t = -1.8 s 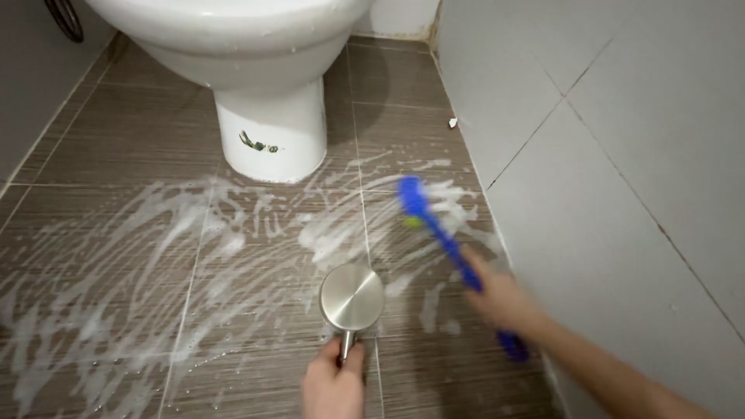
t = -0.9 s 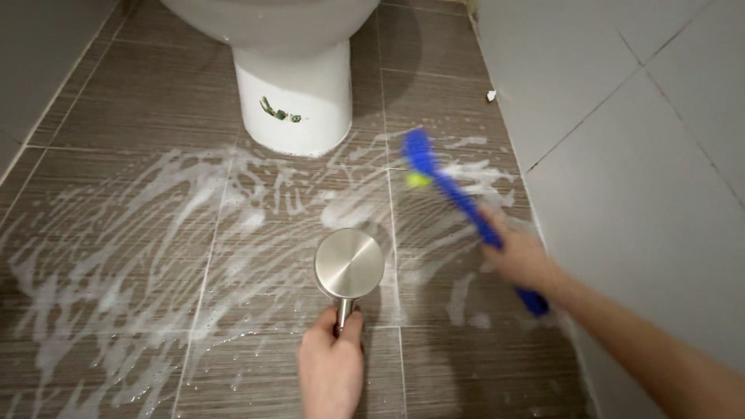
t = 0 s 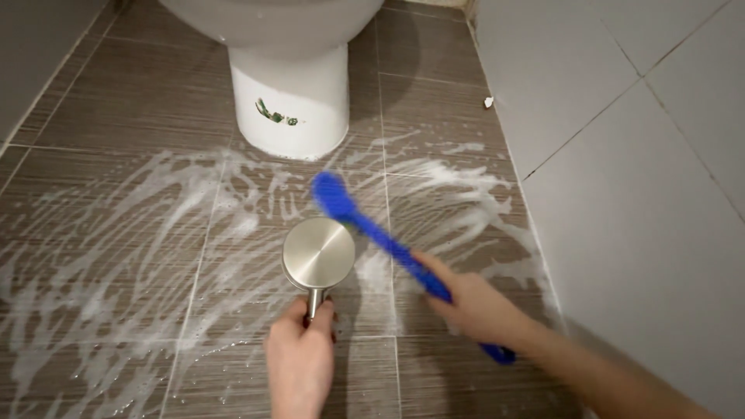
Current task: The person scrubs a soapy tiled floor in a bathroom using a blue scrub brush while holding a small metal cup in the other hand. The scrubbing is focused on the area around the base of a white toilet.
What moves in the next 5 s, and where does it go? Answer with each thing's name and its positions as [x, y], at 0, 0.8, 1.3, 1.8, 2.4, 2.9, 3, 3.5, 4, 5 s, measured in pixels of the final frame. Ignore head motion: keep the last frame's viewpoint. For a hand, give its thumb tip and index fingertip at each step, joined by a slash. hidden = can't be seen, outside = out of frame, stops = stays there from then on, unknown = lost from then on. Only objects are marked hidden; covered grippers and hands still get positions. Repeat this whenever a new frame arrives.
blue long-handled scrub brush: [405, 258] [454, 202] [481, 224] [473, 265] [502, 276] [493, 305] [532, 291] [496, 302] [470, 319] [485, 282]
round steel cup-like shower head: [319, 254] [316, 264] [328, 269] [344, 274] [358, 274] [364, 272] [358, 272] [364, 272] [367, 272] [373, 271]
left hand: [326, 304]/[333, 323] [326, 315]/[331, 335] [335, 322]/[340, 329] [350, 327]/[354, 335] [363, 328]/[364, 335] [368, 326]/[369, 327] [365, 325]/[366, 339] [368, 328]/[371, 328] [372, 326]/[375, 328] [380, 323]/[381, 333]
right hand: [431, 300]/[412, 251] [461, 231]/[458, 190] [497, 260]/[489, 213] [503, 316]/[493, 265] [517, 323]/[513, 270] [516, 358]/[509, 302] [537, 328]/[541, 284] [516, 355]/[511, 299] [501, 383]/[494, 323] [500, 324]/[495, 274]

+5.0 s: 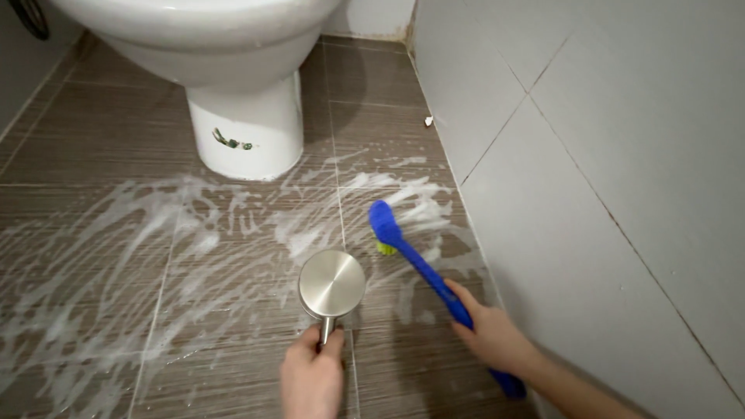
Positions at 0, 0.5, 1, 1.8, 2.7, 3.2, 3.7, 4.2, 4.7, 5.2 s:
blue long-handled scrub brush: [440, 287] [422, 269] [421, 226] [420, 205] [396, 197] [393, 194] [407, 235] [401, 286] [394, 282] [387, 260]
round steel cup-like shower head: [331, 285] [325, 284] [325, 283] [321, 280] [321, 285] [319, 287] [315, 296] [301, 304] stops
left hand: [339, 332]/[342, 343] [333, 331]/[337, 342] [332, 328]/[335, 339] [328, 323]/[332, 341] [329, 328]/[332, 345] [327, 330]/[331, 348] [325, 340]/[328, 358] [310, 350]/[315, 352] [310, 351]/[315, 358] [309, 356]/[314, 368]
right hand: [455, 325]/[448, 279] [439, 303]/[428, 261] [428, 254]/[424, 218] [433, 233]/[427, 198] [405, 223]/[398, 189] [404, 217]/[395, 185] [422, 268]/[412, 228] [425, 328]/[409, 280] [411, 319]/[400, 271] [416, 300]/[393, 250]

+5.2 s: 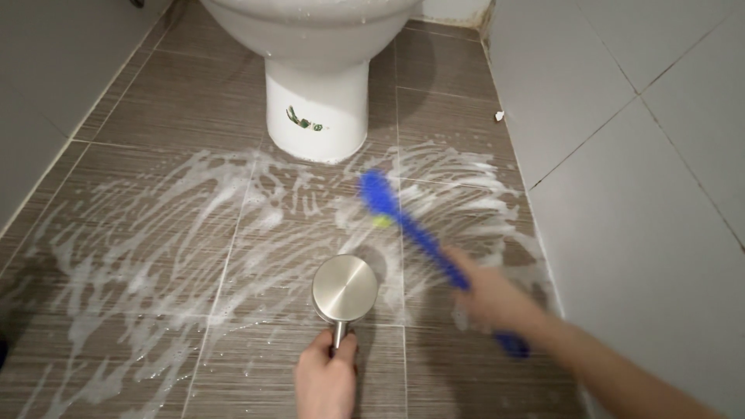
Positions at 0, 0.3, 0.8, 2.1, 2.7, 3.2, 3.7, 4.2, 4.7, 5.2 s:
blue long-handled scrub brush: [436, 254] [453, 236] [446, 260] [382, 253] [346, 262] [340, 241] [338, 261] [355, 285] [382, 303] [396, 309]
round steel cup-like shower head: [345, 290] [347, 291] [352, 269] [231, 308] [230, 298] [236, 300] [237, 298] [239, 298] [242, 295] [253, 297]
left hand: [351, 337]/[354, 350] [352, 341]/[353, 355] [347, 323]/[348, 326] [220, 359]/[226, 365] [221, 349]/[229, 355] [224, 353]/[236, 356] [226, 350]/[237, 357] [229, 349]/[238, 355] [230, 343]/[241, 352] [241, 349]/[248, 358]
right hand: [463, 298]/[443, 244] [473, 269]/[460, 230] [469, 295]/[450, 252] [389, 291]/[391, 244] [360, 302]/[357, 255] [347, 270]/[346, 228] [334, 293]/[347, 248] [370, 329]/[366, 276] [409, 371]/[408, 318] [408, 361]/[411, 307]

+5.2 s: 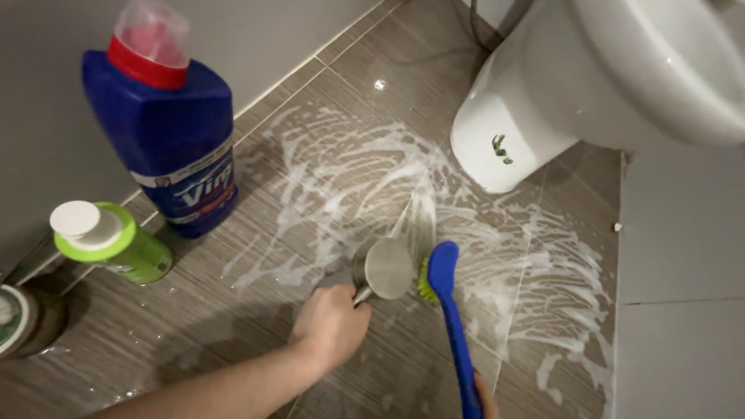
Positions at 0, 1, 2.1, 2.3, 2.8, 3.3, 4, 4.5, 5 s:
blue long-handled scrub brush: [458, 338] [469, 281] [483, 278] [481, 336] [484, 299] [476, 247] [466, 231] [462, 219] [468, 260]
right hand: [450, 385]/[472, 343] [465, 311]/[475, 275] [473, 305]/[491, 272] [472, 395]/[498, 357] [475, 336]/[494, 294] [468, 272]/[485, 242] [458, 260]/[475, 228] [456, 246]/[471, 213] [462, 290]/[477, 255]

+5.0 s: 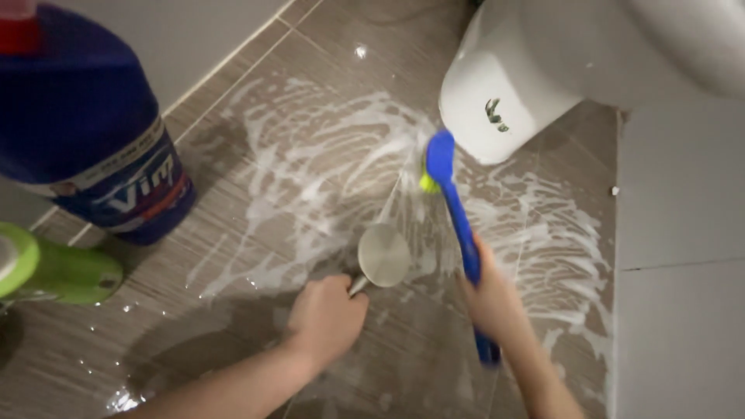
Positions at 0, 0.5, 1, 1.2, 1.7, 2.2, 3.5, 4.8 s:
blue long-handled scrub brush: [464, 239] [486, 277] [496, 254] [506, 261] [517, 271] [503, 278] [435, 293] [417, 286]
round steel cup-like shower head: [382, 256] [383, 256] [383, 257] [379, 252] [385, 253] [383, 253] [355, 216] [350, 216]
left hand: [358, 296]/[351, 306] [357, 296]/[352, 307] [358, 297]/[353, 308] [355, 293]/[352, 300] [360, 293]/[352, 300] [357, 294]/[355, 299] [336, 256]/[333, 264] [334, 257]/[331, 264]
right hand: [460, 271]/[474, 233] [483, 321]/[498, 272] [494, 290]/[505, 242] [505, 297]/[513, 249] [516, 301]/[521, 256] [499, 307]/[508, 262] [442, 364]/[456, 306] [420, 345]/[433, 292]

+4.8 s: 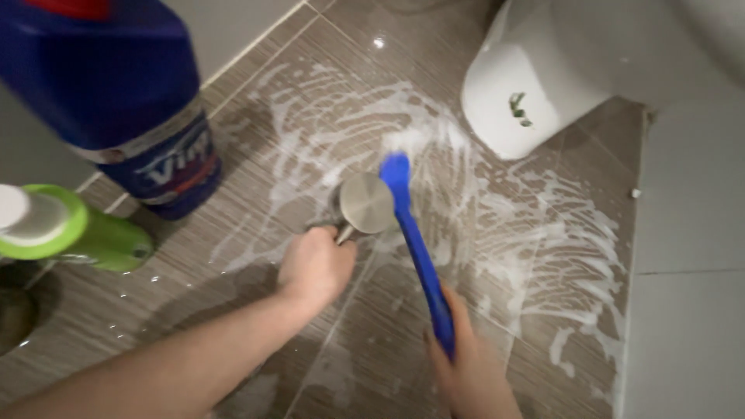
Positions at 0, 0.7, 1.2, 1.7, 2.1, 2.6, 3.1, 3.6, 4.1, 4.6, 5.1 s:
blue long-handled scrub brush: [427, 277] [430, 238] [423, 267] [413, 282] [400, 237] [395, 208] [399, 211] [384, 239] [383, 263] [387, 290] [390, 282]
round steel cup-like shower head: [364, 204] [359, 208] [356, 204] [353, 202] [350, 202] [347, 196] [344, 195] [343, 193] [342, 195] [344, 200] [338, 207]
left hand: [346, 243]/[343, 250] [340, 250]/[341, 257] [335, 247]/[336, 254] [336, 241]/[335, 253] [335, 243]/[332, 252] [332, 238]/[330, 246] [331, 235]/[327, 247] [331, 234]/[327, 244] [328, 235]/[325, 246] [328, 241]/[327, 252] [323, 249]/[319, 257]
right hand: [428, 335]/[442, 283] [426, 279]/[442, 236] [419, 318]/[438, 267] [410, 349]/[433, 296] [395, 277]/[411, 229] [386, 246]/[406, 201] [392, 249]/[412, 204] [379, 279]/[397, 231] [384, 327]/[401, 272] [394, 352]/[409, 305] [400, 349]/[414, 299]

